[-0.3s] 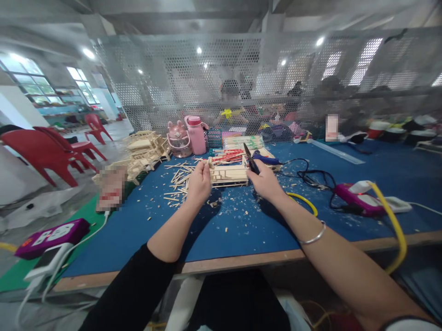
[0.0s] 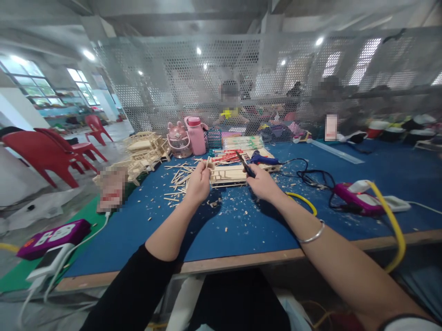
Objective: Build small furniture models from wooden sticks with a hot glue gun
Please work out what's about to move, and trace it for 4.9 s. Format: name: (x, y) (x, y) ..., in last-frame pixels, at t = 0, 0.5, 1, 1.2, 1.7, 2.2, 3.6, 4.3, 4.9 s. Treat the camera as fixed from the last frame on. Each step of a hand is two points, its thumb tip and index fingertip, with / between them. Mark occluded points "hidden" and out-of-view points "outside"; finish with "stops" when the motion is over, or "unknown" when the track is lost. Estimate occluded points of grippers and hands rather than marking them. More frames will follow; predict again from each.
blue-handled cutting pliers: (247, 166) (237, 176) (238, 178) (242, 174) (248, 197) (251, 200) stops
wooden stick furniture model: (228, 173) (228, 173) (228, 173) (228, 173) (230, 172) (228, 154) (235, 171) stops
thin wooden stick: (208, 163) (222, 173) (224, 173) (218, 168) hidden hidden (223, 170) (222, 168) (212, 167)
left hand: (210, 167)/(213, 169) (229, 173)/(227, 178) (227, 176)/(225, 187) (222, 173)/(222, 173) (219, 170)/(220, 175) (215, 163)/(218, 166) (237, 176)/(230, 164) (225, 182)/(222, 162) (217, 170)/(214, 166)
right hand: (248, 178)/(242, 172) (249, 188)/(236, 179) (248, 190)/(241, 184) (249, 184)/(242, 180) (259, 202)/(255, 198) (239, 163)/(237, 164) (239, 173)/(240, 174) (240, 173)/(242, 175) (246, 177)/(246, 171)

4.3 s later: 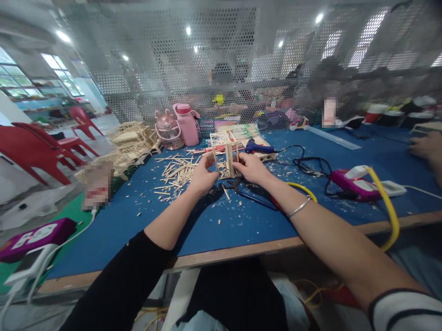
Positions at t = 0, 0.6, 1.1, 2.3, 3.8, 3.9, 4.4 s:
blue-handled cutting pliers: (246, 191) (246, 191) (246, 191) (265, 166) (265, 175) (260, 180) (251, 179)
thin wooden stick: (214, 158) (203, 158) (203, 159) hidden hidden hidden hidden
short wooden stick piece: (226, 193) (226, 193) (226, 193) (223, 196) (223, 166) (224, 164) (231, 170)
left hand: (217, 173)/(214, 152) (208, 161)/(205, 156) (203, 161)/(201, 158) (223, 194)/(216, 191) (222, 169)/(225, 171) (224, 167)/(225, 171) (231, 173)/(231, 180)
right hand: (233, 163)/(235, 165) (240, 167)/(239, 161) (242, 167)/(240, 166) (270, 173)/(277, 176) (267, 199)/(255, 179) (263, 196)/(252, 178) (257, 192)/(244, 178)

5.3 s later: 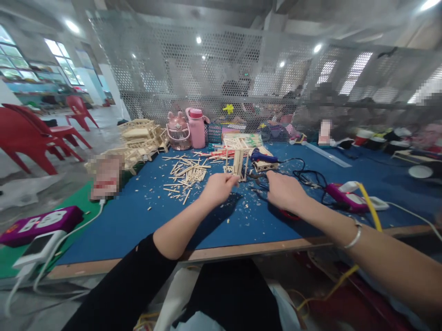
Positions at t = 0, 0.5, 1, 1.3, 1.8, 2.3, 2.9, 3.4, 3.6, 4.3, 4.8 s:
blue-handled cutting pliers: (261, 184) (255, 192) (266, 182) (273, 182) (284, 181) stops
short wooden stick piece: (239, 178) (239, 177) (227, 168) (231, 169) (219, 151) (230, 157) (230, 158) (230, 158) (230, 159) (230, 159) (239, 161)
left hand: (238, 177)/(235, 189) (245, 184)/(242, 183) (235, 169)/(230, 163) (236, 171)/(231, 164) (216, 158)/(206, 138) (237, 166)/(226, 143) (238, 164)/(227, 145) (231, 167)/(227, 148) (234, 168)/(228, 150) (237, 167)/(230, 151) (237, 165)/(239, 159)
right hand: (273, 187)/(269, 183) (264, 195)/(259, 188) (255, 184)/(261, 171) (236, 173)/(236, 174) (243, 162)/(240, 162) (239, 163)/(237, 163) (240, 164)/(238, 163) (239, 164)/(237, 164) (240, 164)/(237, 164) (240, 164)/(238, 164) (240, 165)/(238, 168)

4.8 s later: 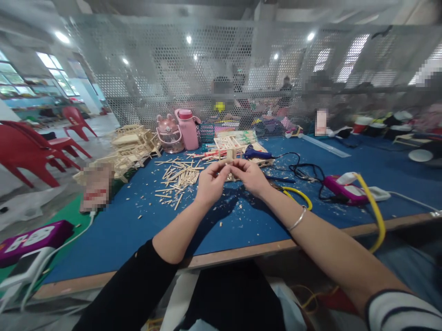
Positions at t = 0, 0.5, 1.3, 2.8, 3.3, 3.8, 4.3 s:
blue-handled cutting pliers: (277, 181) (274, 176) (284, 163) (253, 183) (252, 184) (251, 185) (249, 186)
short wooden stick piece: (229, 163) (230, 175) hidden (233, 172) stops
left hand: (227, 168)/(229, 160) (236, 175)/(236, 180) (246, 187)/(241, 197) (234, 171)/(234, 184) stops
right hand: (229, 168)/(228, 170) (264, 175)/(269, 170) (286, 165)/(279, 156) (260, 203)/(245, 174) (259, 201)/(245, 176) (258, 199)/(245, 179) (256, 196)/(245, 190)

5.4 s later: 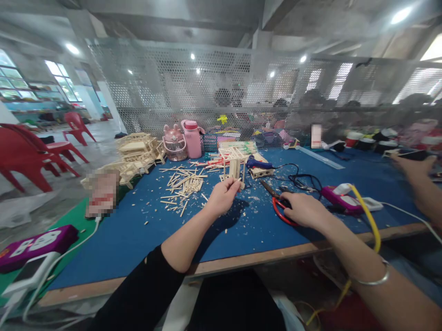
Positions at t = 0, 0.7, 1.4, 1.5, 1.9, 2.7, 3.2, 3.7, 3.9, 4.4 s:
red and yellow scissors: (278, 200) (276, 199) (275, 172) (267, 163) (256, 167) (236, 188) (237, 185) stops
short wooden stick piece: (240, 181) (239, 181) (238, 174) (230, 168) (233, 170) (220, 167) (223, 169) stops
left hand: (239, 183)/(241, 191) (241, 181)/(241, 191) (243, 179)/(246, 187) (235, 171)/(241, 176) (232, 170)/(235, 177) (220, 167)/(215, 179) (224, 169)/(220, 182) stops
right hand: (287, 207)/(282, 200) (277, 204)/(282, 209) (275, 182)/(271, 185) (270, 173)/(264, 177) (236, 180)/(235, 170) (234, 192)/(222, 188) (230, 190)/(230, 191) (232, 190)/(234, 199) (231, 190)/(233, 197) (231, 190)/(242, 202)

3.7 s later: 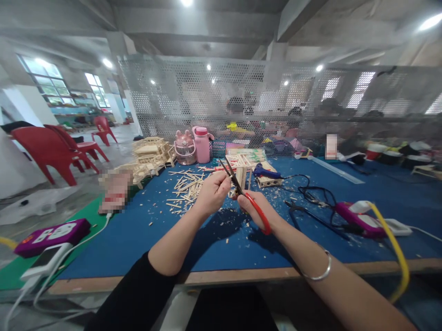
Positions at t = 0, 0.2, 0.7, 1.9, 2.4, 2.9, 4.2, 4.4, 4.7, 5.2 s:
red and yellow scissors: (243, 194) (242, 194) (245, 195) (260, 183) (260, 185) (242, 196) (273, 207) (296, 212) (296, 207) (300, 209)
short wooden stick piece: (230, 177) (230, 176) (231, 177) (243, 189) (242, 182) (232, 176) (217, 170) (215, 170) (233, 183) (239, 188)
left hand: (230, 178)/(225, 189) (231, 179)/(225, 190) (231, 179)/(227, 190) (248, 192)/(246, 199) (243, 182)/(242, 192) (232, 176)/(231, 184) (216, 168)/(218, 180) (218, 170)/(219, 176) (235, 184)/(235, 190) (239, 189)/(238, 197)
right hand: (237, 198)/(239, 208) (236, 198)/(237, 205) (235, 198)/(246, 211) (247, 187)/(249, 190) (246, 188)/(246, 188) (233, 197)/(236, 207) (265, 214)/(281, 219) (295, 219)/(308, 224) (292, 207)/(302, 207) (241, 192)/(237, 189)

